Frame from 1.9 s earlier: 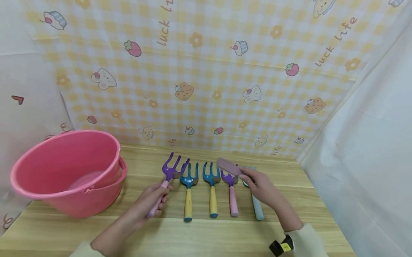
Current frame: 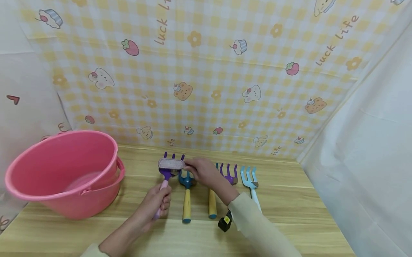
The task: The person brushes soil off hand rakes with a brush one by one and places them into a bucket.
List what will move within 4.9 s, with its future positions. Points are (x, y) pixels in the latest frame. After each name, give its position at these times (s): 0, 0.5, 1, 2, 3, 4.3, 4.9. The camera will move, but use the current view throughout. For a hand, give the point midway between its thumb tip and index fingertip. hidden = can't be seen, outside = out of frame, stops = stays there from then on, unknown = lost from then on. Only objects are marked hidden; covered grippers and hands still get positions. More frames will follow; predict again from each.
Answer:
purple hand rake with pink handle: (165, 183) (165, 180) (163, 182) (162, 179) (171, 178) (178, 173) (178, 179)
mauve cleaning brush: (182, 165) (187, 161) (178, 165) (196, 158) (203, 160) (192, 158) (181, 168)
left hand: (168, 189) (167, 186) (167, 188) (167, 185) (171, 182) (174, 180) (172, 187)
right hand: (181, 169) (186, 167) (179, 169) (193, 163) (200, 166) (191, 161) (181, 169)

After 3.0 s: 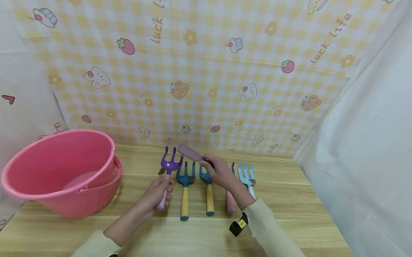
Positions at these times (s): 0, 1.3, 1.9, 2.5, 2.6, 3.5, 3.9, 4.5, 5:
purple hand rake with pink handle: (168, 176) (175, 171) (175, 177) (174, 178) (175, 179) (172, 179) (172, 177) (169, 165) (152, 152)
mauve cleaning brush: (200, 158) (189, 156) (179, 166) (177, 162) (176, 157) (185, 146) (194, 148) (207, 150) (211, 151)
left hand: (168, 180) (171, 178) (170, 185) (169, 187) (170, 188) (169, 189) (168, 187) (166, 172) (149, 158)
right hand: (197, 164) (188, 159) (178, 167) (175, 163) (175, 161) (185, 152) (195, 155) (206, 157) (209, 156)

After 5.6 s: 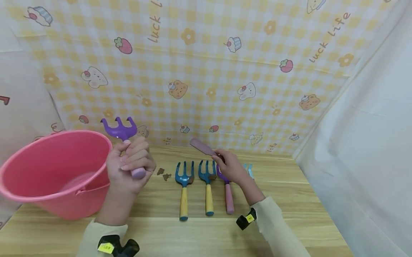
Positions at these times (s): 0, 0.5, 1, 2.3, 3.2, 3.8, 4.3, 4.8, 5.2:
purple hand rake with pink handle: (126, 143) (108, 145) (81, 146) (65, 163) (59, 165) (56, 162) (57, 160) (58, 166) (65, 160)
mauve cleaning brush: (211, 152) (213, 153) (215, 155) (216, 158) (216, 158) (216, 160) (216, 160) (217, 161) (219, 161)
left hand: (124, 149) (108, 153) (88, 153) (75, 156) (68, 149) (61, 143) (63, 144) (68, 144) (68, 146)
right hand: (209, 157) (211, 159) (213, 161) (214, 162) (214, 164) stops

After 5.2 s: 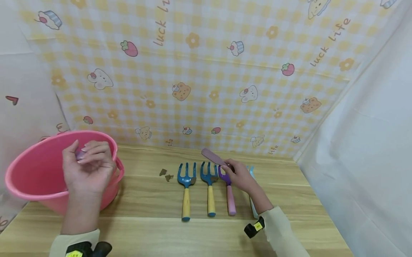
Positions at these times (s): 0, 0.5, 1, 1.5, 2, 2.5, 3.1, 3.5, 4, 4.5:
purple hand rake with pink handle: (79, 157) (90, 168) stops
mauve cleaning brush: (221, 162) (222, 161) (223, 162) (223, 162) (223, 163) (222, 164) (221, 164) (220, 165) (208, 165) (188, 166)
teal hand rake with yellow handle: (186, 191) (186, 191) (186, 191) (186, 191) (187, 190) (187, 190) (184, 186) (179, 184) (175, 183) (173, 181)
left hand: (76, 145) (97, 147) (163, 165) (186, 197) (187, 205) (186, 203) (184, 195) (182, 192) (179, 189) (177, 187)
right hand: (219, 166) (220, 165) (221, 166) (222, 166) (221, 168) (220, 168) (220, 169) (218, 170) (206, 167) (187, 167)

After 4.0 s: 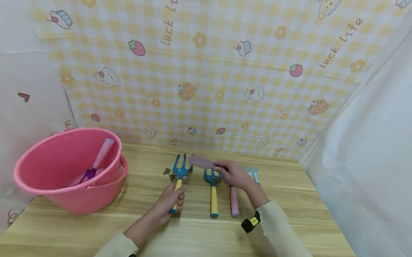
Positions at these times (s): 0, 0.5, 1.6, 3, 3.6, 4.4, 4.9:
mauve cleaning brush: (212, 165) (192, 166) (190, 167) (191, 154) (198, 152) (201, 154) (208, 154)
teal hand rake with yellow handle: (179, 182) (177, 180) (174, 178) (176, 178) (174, 177) (174, 178) (168, 171)
left hand: (183, 188) (181, 186) (178, 186) (179, 185) (177, 185) (177, 186) (172, 178)
right hand: (210, 167) (191, 167) (187, 168) (191, 161) (197, 159) (201, 161) (208, 161)

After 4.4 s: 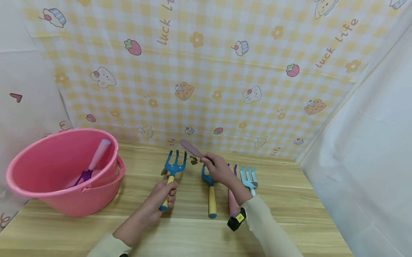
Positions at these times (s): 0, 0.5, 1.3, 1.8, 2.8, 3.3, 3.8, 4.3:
mauve cleaning brush: (199, 154) (206, 154) (207, 154) (207, 155) (209, 156) (209, 157) (211, 158) (213, 157)
teal hand rake with yellow handle: (171, 178) (165, 172) (124, 148) (89, 158) (93, 161) (90, 162) (90, 169) (91, 175)
left hand: (175, 186) (169, 179) (130, 149) (95, 143) (91, 143) (88, 145) (96, 143) (128, 146)
right hand: (199, 162) (206, 162) (207, 162) (207, 162) (209, 163) (209, 163) (210, 164) (212, 163)

